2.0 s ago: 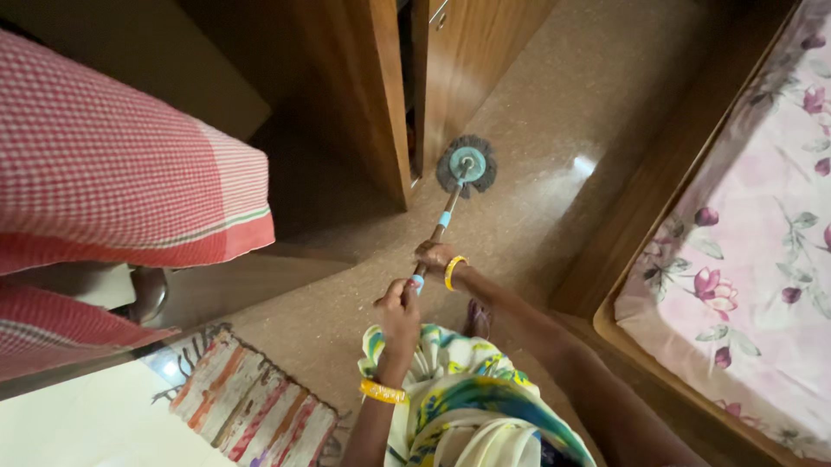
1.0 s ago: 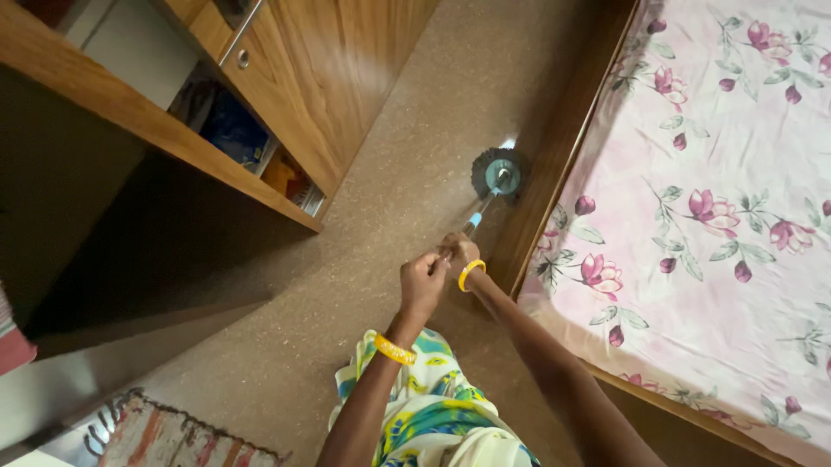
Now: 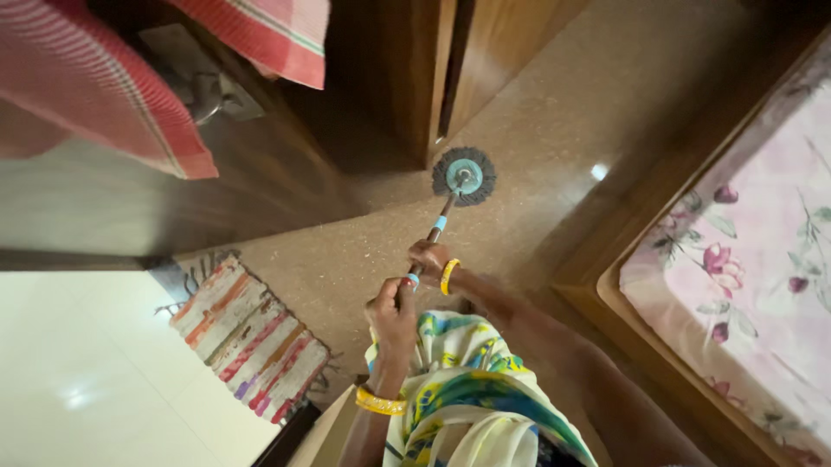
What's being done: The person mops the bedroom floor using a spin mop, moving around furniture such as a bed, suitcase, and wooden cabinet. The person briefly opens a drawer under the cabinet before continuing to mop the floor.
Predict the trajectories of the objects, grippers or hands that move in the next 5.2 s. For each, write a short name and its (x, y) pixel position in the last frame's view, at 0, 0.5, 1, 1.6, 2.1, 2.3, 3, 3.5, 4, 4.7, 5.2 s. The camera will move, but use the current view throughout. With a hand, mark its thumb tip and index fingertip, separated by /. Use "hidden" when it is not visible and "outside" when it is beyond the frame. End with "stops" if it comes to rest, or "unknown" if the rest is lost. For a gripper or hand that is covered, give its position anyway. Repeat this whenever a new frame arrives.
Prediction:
spin mop with blue head: (462, 179) (504, 119) (590, 86) (621, 159) (504, 211) (454, 223) (482, 151) (594, 150) (607, 224) (517, 239) (530, 201)
left hand: (407, 281)/(409, 281) (475, 205)/(478, 213) (542, 167)/(544, 171) (557, 216)/(559, 225) (430, 315)/(436, 319) (392, 350)/(402, 353) (438, 255)/(448, 267) (533, 224)/(533, 237) (520, 205)/(522, 218) (416, 246)/(421, 255) (418, 223)/(426, 239)
right hand: (411, 272)/(416, 263) (469, 200)/(467, 197) (527, 171)/(536, 170) (548, 215)/(539, 199) (440, 287)/(442, 279) (417, 302)/(409, 294) (446, 225)/(442, 221) (531, 206)/(530, 201) (520, 235)/(524, 229) (425, 261)/(427, 252) (448, 237)/(445, 230)

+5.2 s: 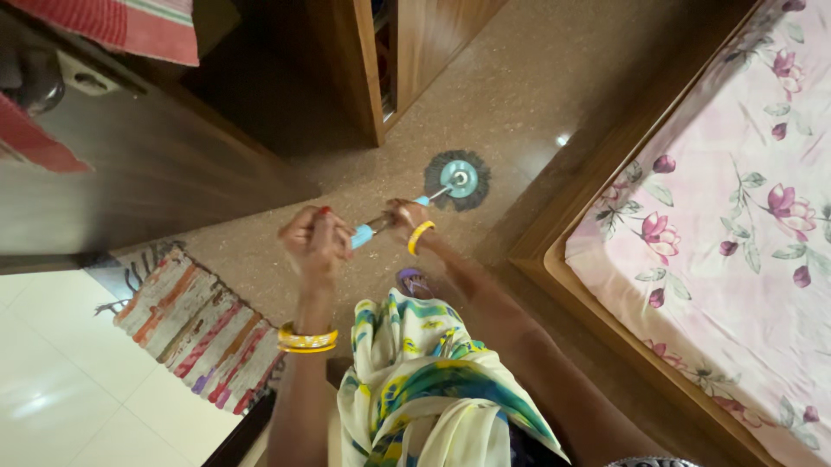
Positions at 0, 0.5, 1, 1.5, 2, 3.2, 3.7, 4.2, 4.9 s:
spin mop with blue head: (456, 180) (532, 151) (430, 197) (314, 214) (274, 189) (317, 235) (311, 203) (310, 211) (289, 233)
dark wooden door with metal handle: (136, 175) (136, 175) (136, 175) (136, 175) (136, 175) (145, 233) (145, 330) (216, 354) (216, 354)
left hand: (327, 212)/(337, 228) (444, 218)/(449, 232) (318, 282)/(333, 286) (318, 367)/(328, 361) (282, 234)/(289, 229) (296, 282)/(311, 275) (310, 318)/(317, 304) (330, 329)/(321, 325) (374, 357)/(352, 342)
right hand: (382, 220)/(378, 213) (454, 206)/(457, 198) (375, 269)/(374, 259) (338, 296)/(336, 291) (228, 128)/(215, 96) (147, 256)/(121, 241) (132, 387)/(118, 368) (261, 331)/(247, 317) (328, 298)/(334, 287)

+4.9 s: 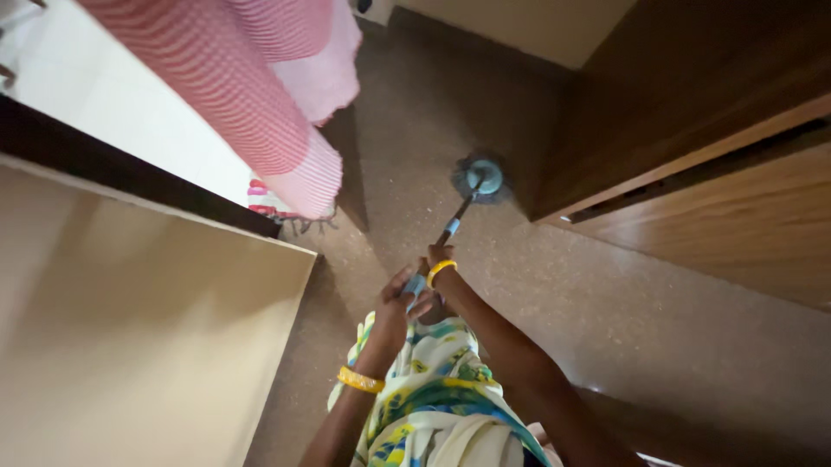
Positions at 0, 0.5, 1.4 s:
spin mop with blue head: (480, 180) (399, 167) (390, 88)
left hand: (411, 298)/(412, 273) (419, 304)/(398, 284) (433, 203)/(407, 196)
right hand: (429, 237)/(437, 238) (403, 255)/(405, 263) (415, 185)/(417, 187)

